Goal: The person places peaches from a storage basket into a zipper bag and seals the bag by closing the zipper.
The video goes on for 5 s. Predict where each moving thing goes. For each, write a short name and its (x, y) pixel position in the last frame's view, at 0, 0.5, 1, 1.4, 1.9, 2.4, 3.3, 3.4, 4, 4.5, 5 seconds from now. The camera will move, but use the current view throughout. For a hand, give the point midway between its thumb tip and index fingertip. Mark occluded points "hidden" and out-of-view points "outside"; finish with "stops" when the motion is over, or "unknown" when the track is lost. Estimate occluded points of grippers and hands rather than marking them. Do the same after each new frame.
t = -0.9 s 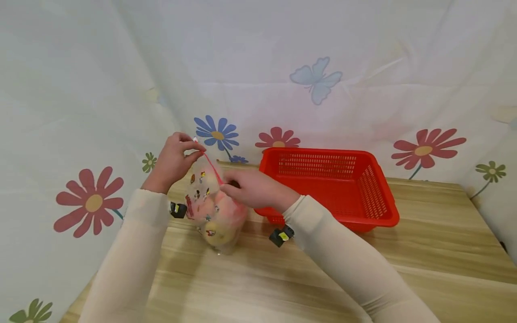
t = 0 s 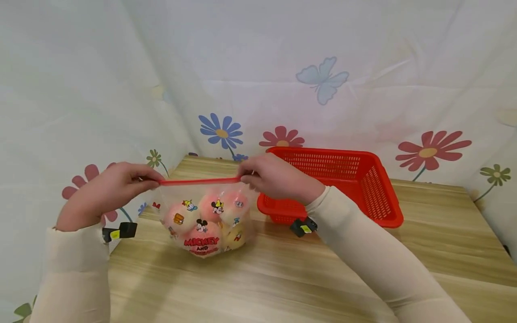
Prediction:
clear Mickey Mouse zipper bag of peaches: (205, 217) (217, 212) (217, 209) (216, 203) (220, 200) stops
left hand: (160, 184) (187, 165) (196, 170) (200, 219) (209, 205) (212, 204) (205, 201) (202, 196) (209, 184) (210, 188) (210, 193)
right hand: (236, 183) (245, 165) (240, 174) (211, 217) (219, 203) (220, 208) (212, 206) (212, 203) (214, 193) (213, 197) unknown

